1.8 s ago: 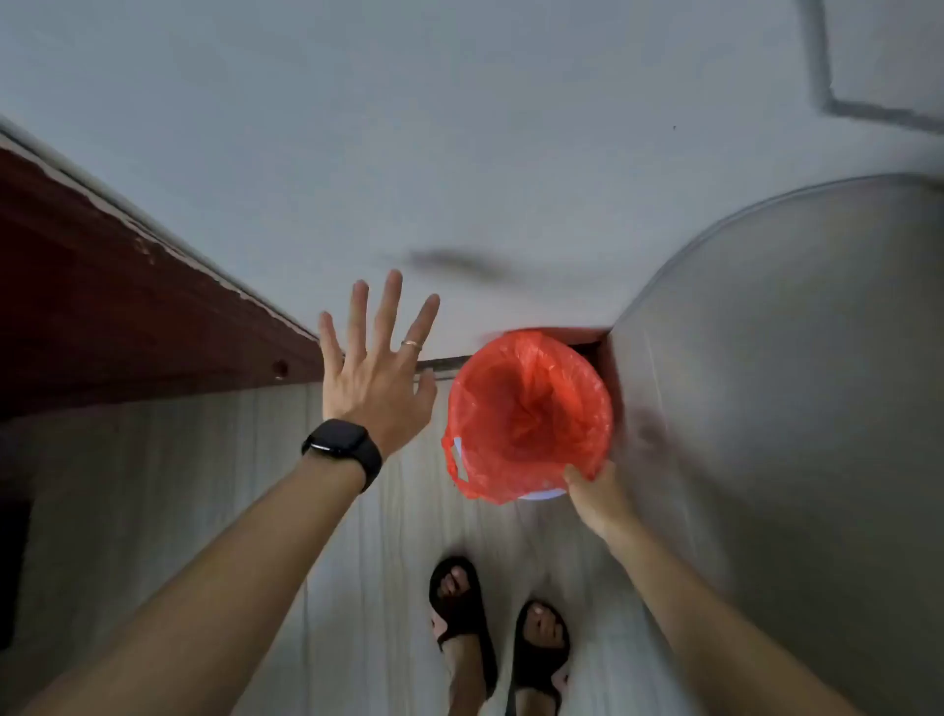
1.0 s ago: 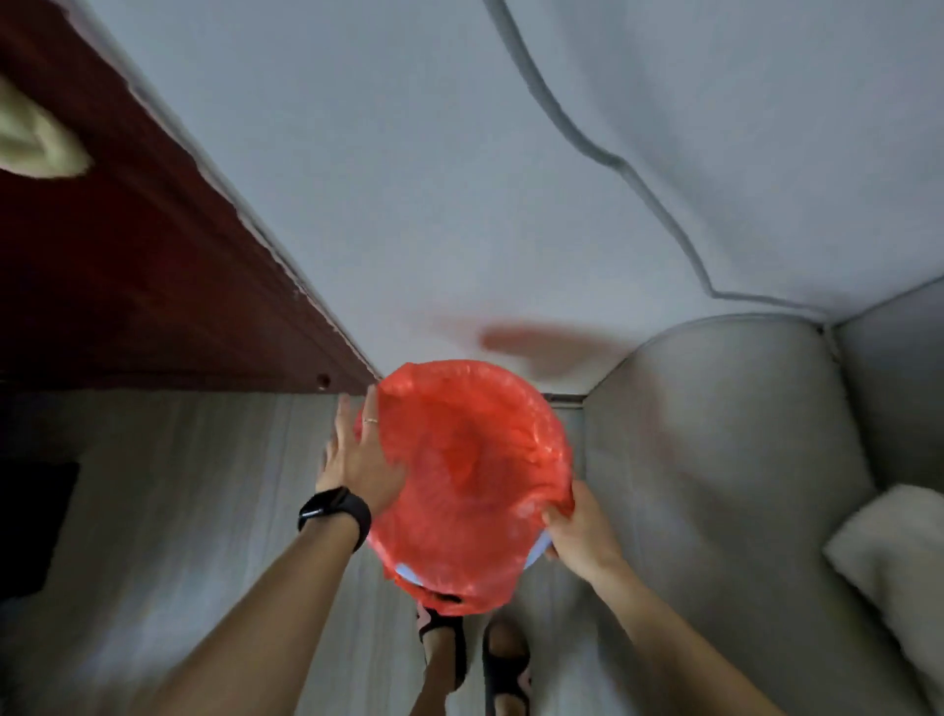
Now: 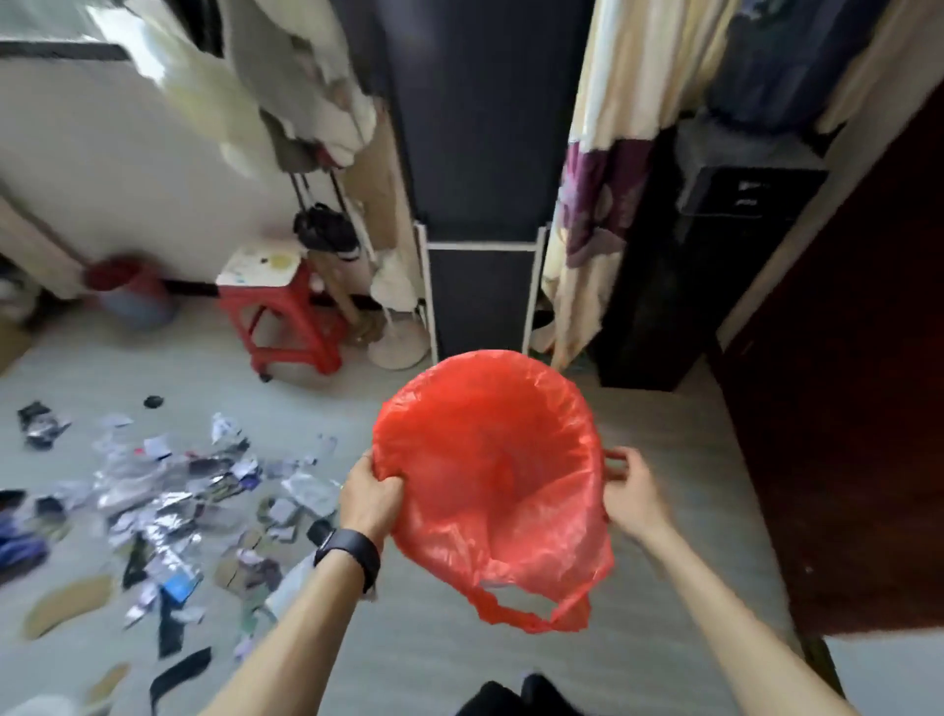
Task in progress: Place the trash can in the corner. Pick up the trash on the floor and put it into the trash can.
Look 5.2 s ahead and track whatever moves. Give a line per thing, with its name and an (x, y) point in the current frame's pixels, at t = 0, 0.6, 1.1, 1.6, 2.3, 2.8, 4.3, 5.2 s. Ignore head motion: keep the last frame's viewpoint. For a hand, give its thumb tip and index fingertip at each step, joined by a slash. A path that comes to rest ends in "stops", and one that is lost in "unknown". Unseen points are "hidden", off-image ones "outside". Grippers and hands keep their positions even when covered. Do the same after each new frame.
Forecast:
trash can with red liner: (491, 475) (175, 525) outside outside outside outside outside outside
left hand: (396, 484)/(398, 470) outside outside outside outside outside outside outside
right hand: (590, 477)/(598, 462) (185, 496)/(206, 475) outside outside outside outside outside outside

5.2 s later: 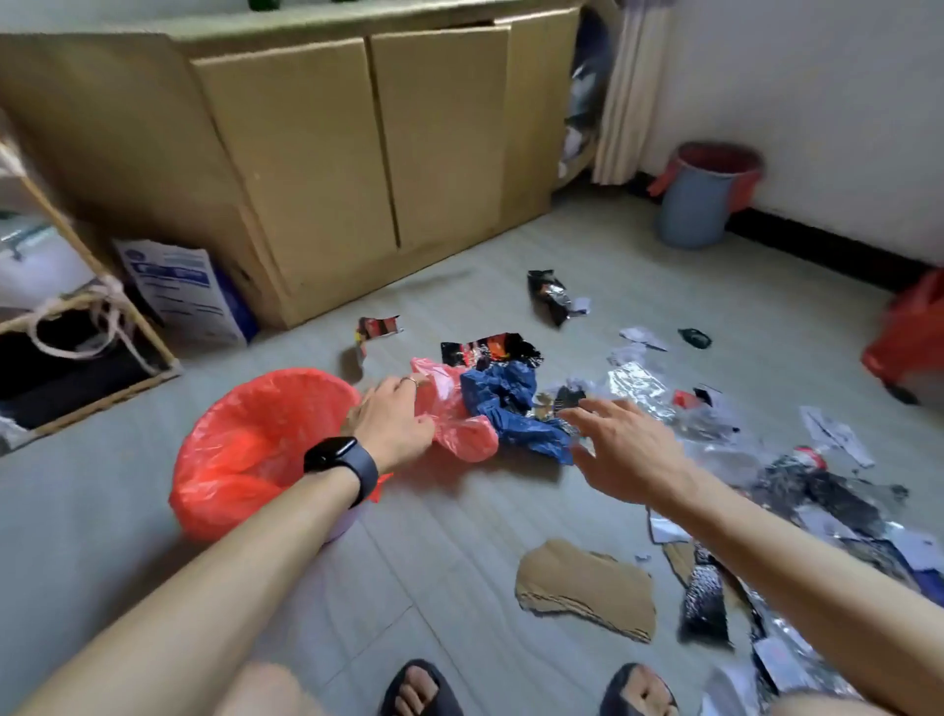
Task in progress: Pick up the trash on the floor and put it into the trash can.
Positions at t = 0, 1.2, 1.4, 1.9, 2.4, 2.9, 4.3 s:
black foil wrapper: hidden (726, 549) (724, 546) (703, 430) (452, 311) (237, 393) (309, 523)
small white paper scrap: hidden (651, 491) (640, 504) (580, 392) (291, 354) (231, 463) hidden
left hand: (420, 417)/(417, 384) (634, 503)/(663, 494) (631, 502)/(636, 505) (593, 395)/(572, 390) (294, 351)/(260, 373) (211, 470)/(212, 455) (332, 538)/(325, 511)
right hand: (564, 438)/(552, 406) (708, 568)/(711, 526) (717, 565)/(705, 531) (709, 440)/(714, 444) (468, 316)/(468, 309) (265, 384)/(265, 385) (326, 496)/(341, 432)

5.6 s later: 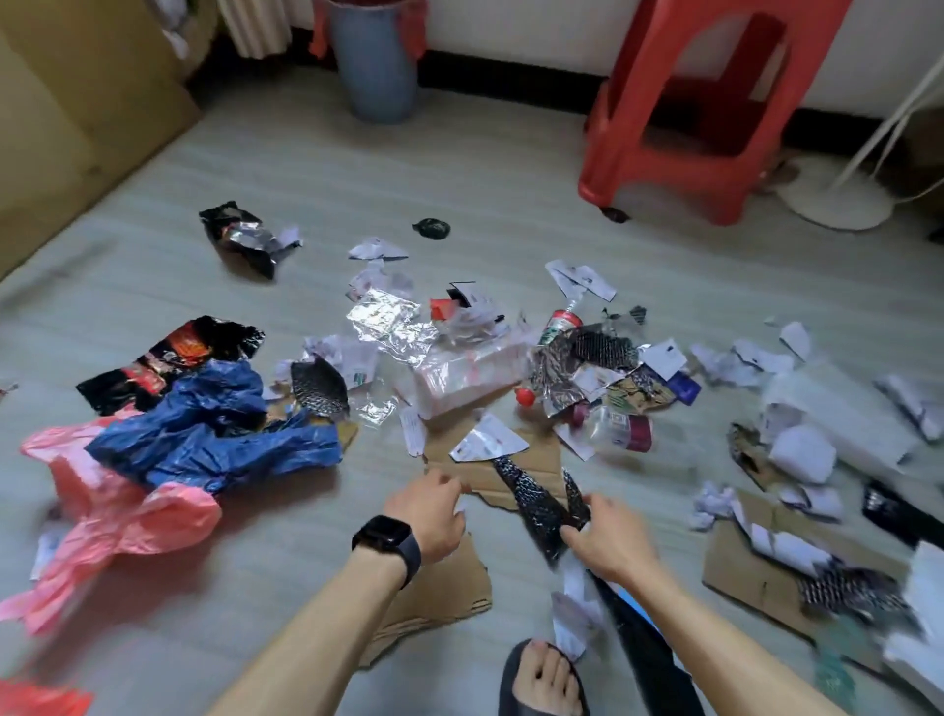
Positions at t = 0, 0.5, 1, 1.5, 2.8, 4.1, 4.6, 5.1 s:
white paper label: (488, 438) (489, 444) (414, 459) outside outside stops
long black bubble wrap strip: (553, 524) (566, 535) (578, 451) (210, 389) outside outside outside (165, 521)
left hand: (465, 508)/(462, 487) (465, 477)/(479, 448) (405, 464)/(405, 458) outside outside outside outside outside
right hand: (561, 528)/(583, 510) (563, 525)/(591, 521) (580, 439)/(583, 442) (142, 362)/(177, 362) outside outside outside (24, 402)/outside

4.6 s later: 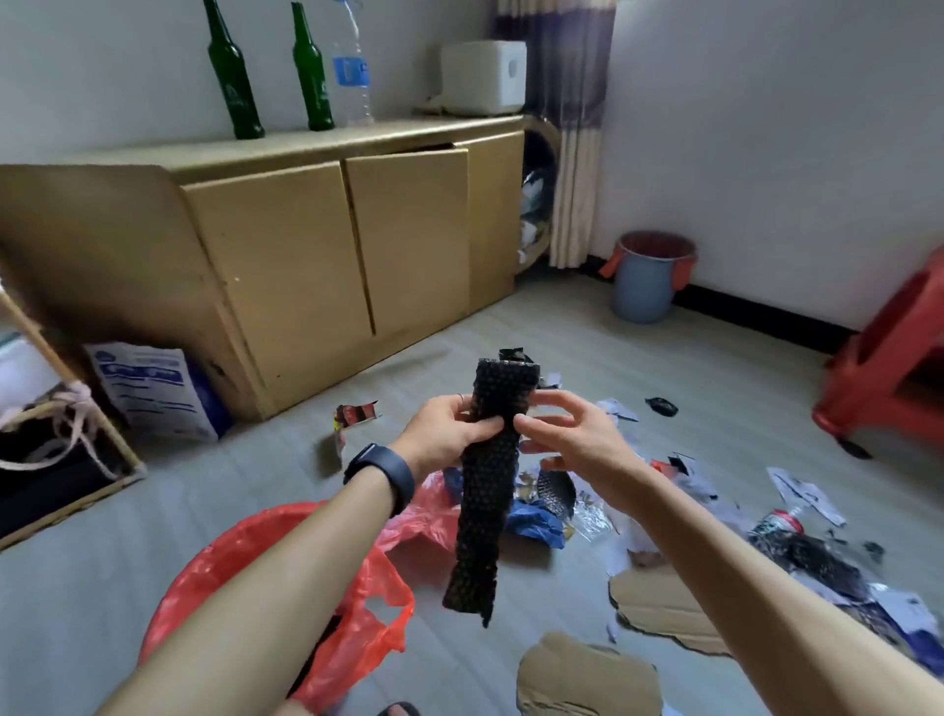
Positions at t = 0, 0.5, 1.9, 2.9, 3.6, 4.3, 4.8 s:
long black bubble wrap strip: (488, 480) (558, 501) (325, 509) (321, 622) hidden hidden (294, 635)
blue plastic bag: (531, 521) (531, 521) (531, 521) (531, 521) (444, 412) (475, 435) (403, 494)
white paper scrap with blue print: (379, 513) (379, 513) (379, 513) (379, 513) (382, 518) (378, 466) (303, 497)
left hand: (502, 424)/(502, 418) (545, 481)/(543, 427) (325, 507)/(329, 483) (308, 592)/(303, 588) (377, 477)/(377, 473) (370, 475)/(376, 467) (266, 527)/(279, 522)
right hand: (515, 420)/(517, 407) (568, 422)/(555, 419) (438, 511)/(426, 506) (333, 594)/(358, 532) (450, 484)/(468, 441) (494, 467)/(499, 462) (461, 443)/(465, 434)

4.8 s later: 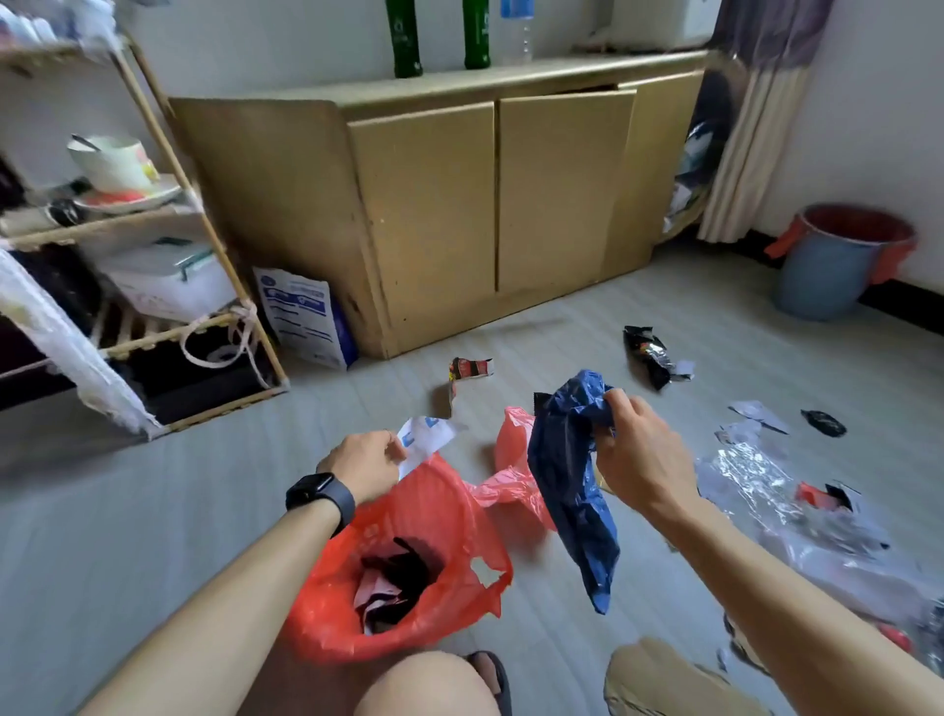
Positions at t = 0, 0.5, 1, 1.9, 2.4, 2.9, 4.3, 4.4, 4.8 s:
blue plastic bag: (572, 472) (705, 551) (735, 538) (715, 501) (743, 577) (779, 548) (738, 496) (735, 492) (748, 472)
left hand: (396, 463)/(406, 460) (680, 435)/(655, 403) (697, 458)/(701, 459) (753, 450)/(734, 443) (735, 486)/(738, 467) (776, 485)/(782, 453) (686, 464)/(743, 461) (676, 461)/(730, 456) (738, 428)/(735, 420)
right hand: (602, 422)/(609, 414) (726, 436)/(734, 432) (818, 492)/(832, 481) (725, 498)/(714, 498) (770, 467)/(741, 483) (791, 493)/(778, 469) (772, 445)/(764, 424) (753, 464)/(737, 444) (759, 472)/(749, 459)

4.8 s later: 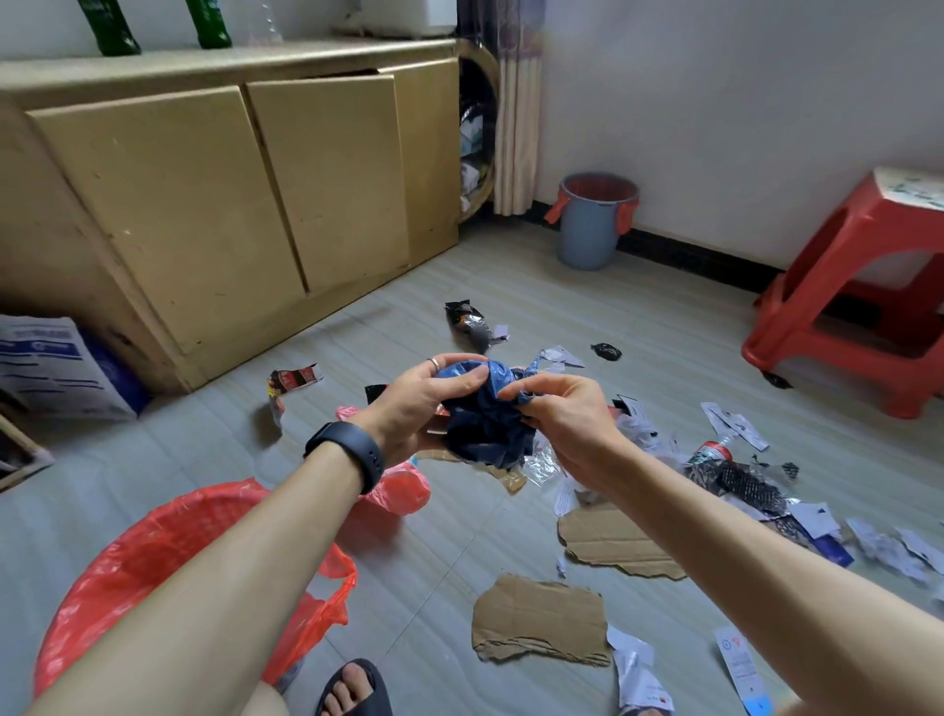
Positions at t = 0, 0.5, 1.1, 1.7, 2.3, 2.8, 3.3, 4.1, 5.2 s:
blue plastic bag: (487, 413) (469, 394) (416, 392) (207, 533) (249, 621) (251, 614) (234, 626) stops
pink plastic bag: (392, 481) (392, 481) (392, 481) (392, 481) (392, 481) (392, 481) (392, 481) (379, 468) (287, 361)
small black bubble wrap piece: hidden hidden (503, 441) (503, 441) (503, 441) (503, 441) (503, 441) (505, 436) (430, 416)
left hand: (488, 376)/(490, 369) (447, 389)/(460, 369) (431, 398)/(425, 351) (201, 537)/(210, 510) (292, 611)/(268, 582) (296, 615)/(268, 583) (252, 548)/(254, 534) (405, 440)/(388, 418) (285, 362)/(291, 340)
right hand: (516, 409)/(499, 401) (479, 409)/(471, 386) (441, 404)/(435, 386) (279, 552)/(281, 490) (281, 582)/(299, 502) (285, 578)/(297, 502) (301, 548)/(315, 504) (513, 460)/(519, 438) (448, 394)/(444, 392)

